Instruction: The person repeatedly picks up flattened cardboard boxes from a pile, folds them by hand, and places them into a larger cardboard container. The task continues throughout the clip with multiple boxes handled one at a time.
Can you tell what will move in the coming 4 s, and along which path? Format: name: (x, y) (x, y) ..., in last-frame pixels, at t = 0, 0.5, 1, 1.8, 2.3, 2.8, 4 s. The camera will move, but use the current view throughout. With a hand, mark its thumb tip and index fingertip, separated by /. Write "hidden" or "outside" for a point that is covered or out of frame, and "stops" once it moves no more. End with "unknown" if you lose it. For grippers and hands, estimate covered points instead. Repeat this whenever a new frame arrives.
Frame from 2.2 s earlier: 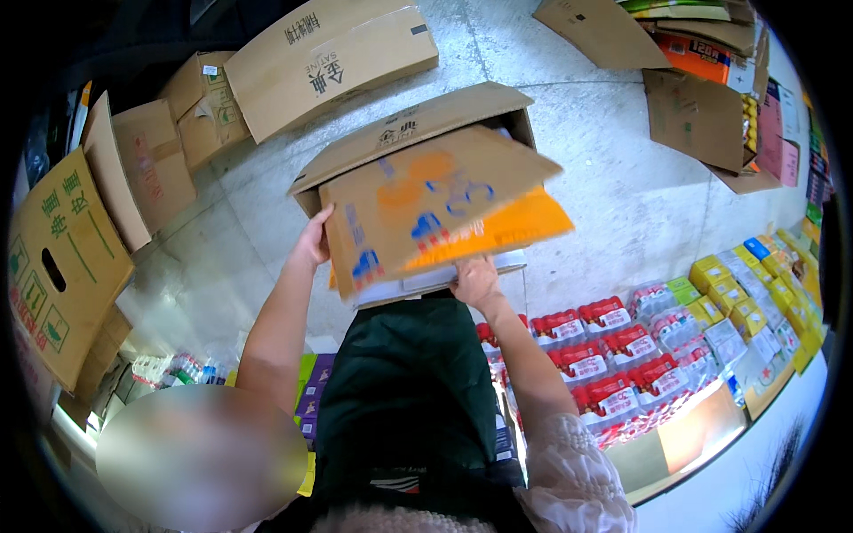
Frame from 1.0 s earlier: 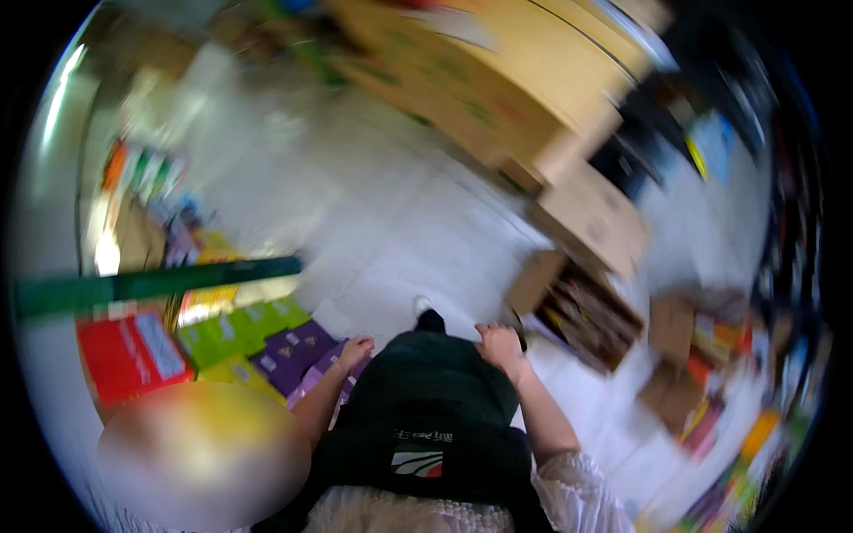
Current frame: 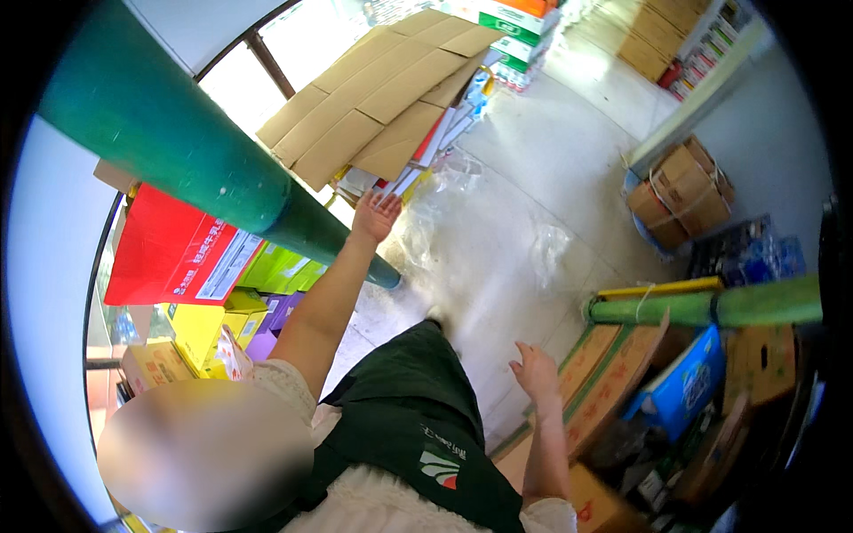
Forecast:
white flattened box with orange band: (373, 87) (388, 72) (377, 12) (396, 27) (371, 42) (377, 70) (423, 32)
brown flattened box with black tape: (404, 136) (404, 136) (404, 136) (404, 136) (404, 136) (404, 136) (386, 22)
left hand: (369, 189)/(381, 192) (332, 172)/(341, 177) (304, 124)/(297, 121) (434, 116)/(409, 109) (371, 146)/(356, 152) (384, 139)/(375, 153) (415, 24)/(394, 23)
right hand: (512, 364)/(520, 344) (554, 244)/(552, 229) (444, 92)/(430, 71) (490, 23)/(482, 23) (420, 98)/(403, 98) (441, 73)/(440, 70) (458, 22)/(455, 20)

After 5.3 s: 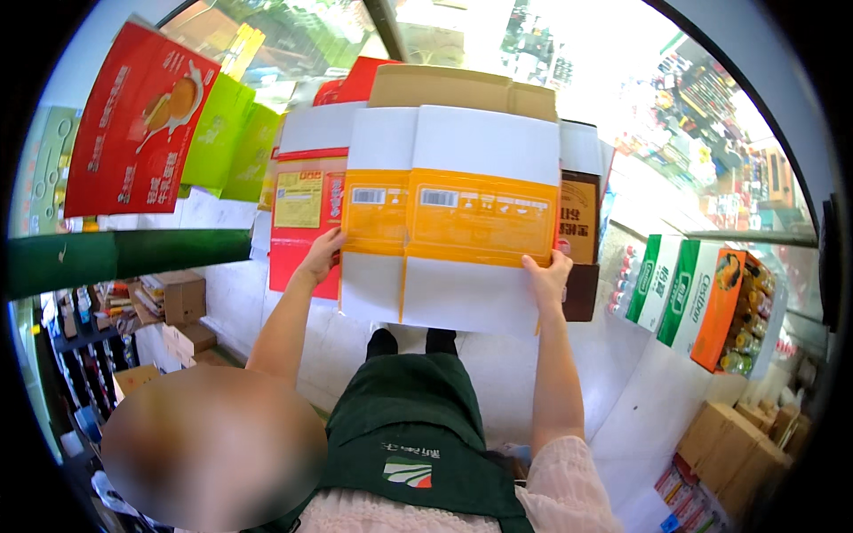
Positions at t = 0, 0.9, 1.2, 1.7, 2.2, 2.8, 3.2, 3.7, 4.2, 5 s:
open brown cardboard container box: (172, 298) (172, 298) (172, 298) (172, 298) (172, 298) (172, 298) (169, 287) (180, 277) (185, 277) (183, 272)
folded cardboard bundle with blue and orange print: hidden hidden hidden hidden hidden (148, 304) (148, 304) (151, 309) (159, 299) (169, 298)
white flattened box with orange band: (450, 217) (257, 310) (168, 344) (128, 325) (96, 274) (88, 253) (98, 277) (109, 297) (116, 277) (139, 293)
brown flattened box with black tape: (460, 96) (279, 61) (128, 241) (112, 292) (81, 249) (92, 249) (110, 273) (126, 296) (140, 267) (157, 279)
left hand: (349, 234)/(353, 228) (227, 391)/(217, 358) (191, 407)/(188, 389) (138, 372)/(142, 365) (114, 311)/(116, 309) (125, 298)/(129, 298) (142, 316)/(147, 323) (153, 309)/(157, 312) (157, 289)/(159, 293) (156, 288)/(160, 290)
right hand: (526, 258)/(548, 249) (381, 355)/(384, 309) (191, 341)/(179, 312) (130, 290)/(132, 279) (94, 247)/(94, 235) (82, 237)/(78, 234) (88, 258)/(85, 260) (96, 289)/(96, 295) (109, 276)/(109, 280) (149, 304)/(151, 307)

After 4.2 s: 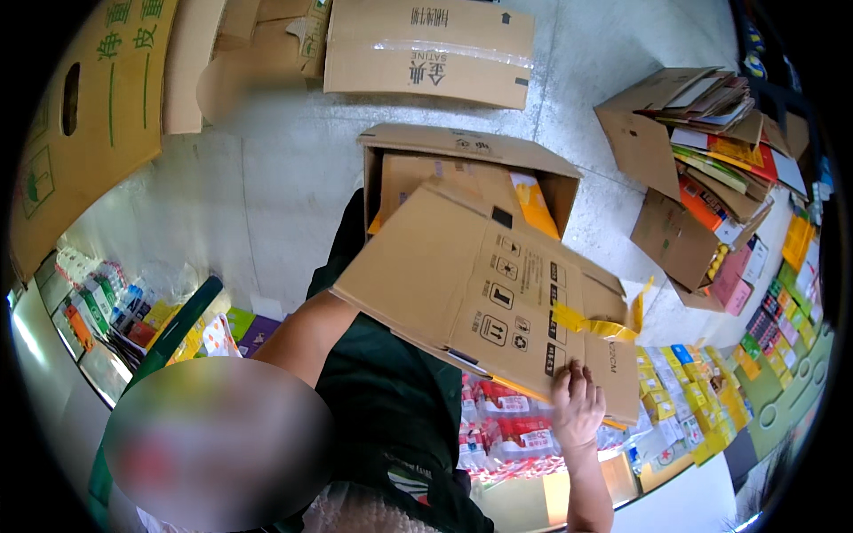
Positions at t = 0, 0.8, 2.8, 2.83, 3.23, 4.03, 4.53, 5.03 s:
folded cardboard bundle with blue and orange print: (460, 184) (394, 200) hidden hidden hidden hidden hidden hidden
white flattened box with orange band: (486, 376) (462, 254) hidden hidden hidden hidden hidden hidden
brown flattened box with black tape: (490, 300) (488, 205) hidden hidden hidden hidden hidden hidden
red flattened box with waffle picture: hidden hidden (123, 385) (123, 385) (123, 385) (122, 390) (115, 401) (123, 394)
left hand: (422, 235)/(432, 214) (413, 242)/(424, 223) (151, 350)/(152, 344) (149, 351)/(151, 345) (149, 366)/(152, 361) (158, 384)/(166, 382) (130, 402)/(136, 404) (140, 386)/(150, 402)
right hand: (567, 382)/(570, 372) (425, 205)/(433, 189) (128, 286)/(126, 282) (122, 282)/(121, 277) (90, 299)/(91, 299) (94, 342)/(97, 345) (117, 355)/(125, 365) (119, 351)/(127, 360)

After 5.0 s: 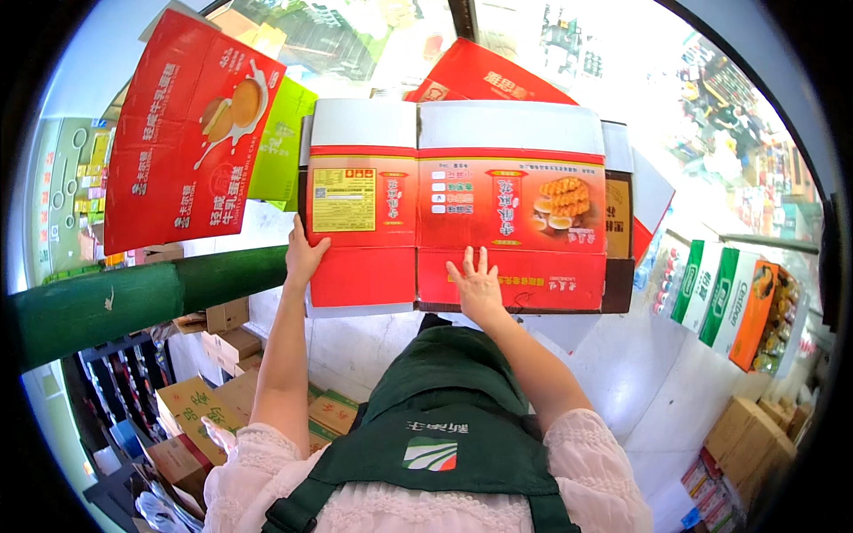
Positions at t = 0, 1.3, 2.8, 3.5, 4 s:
red flattened box with waffle picture: (453, 207) (524, 202) (604, 238) (662, 235) (692, 292)
dark brown flattened cracker box: (617, 220) (617, 220) (418, 216) (424, 236) (501, 212)
left hand: (327, 240)/(295, 214) (494, 250)/(491, 236) (411, 225)/(402, 214) (358, 229)/(359, 217) (470, 241)/(464, 231)
right hand: (464, 290)/(451, 262) (548, 259)/(588, 224) (587, 362)/(612, 336) (630, 391)/(662, 361) (673, 430)/(701, 403)

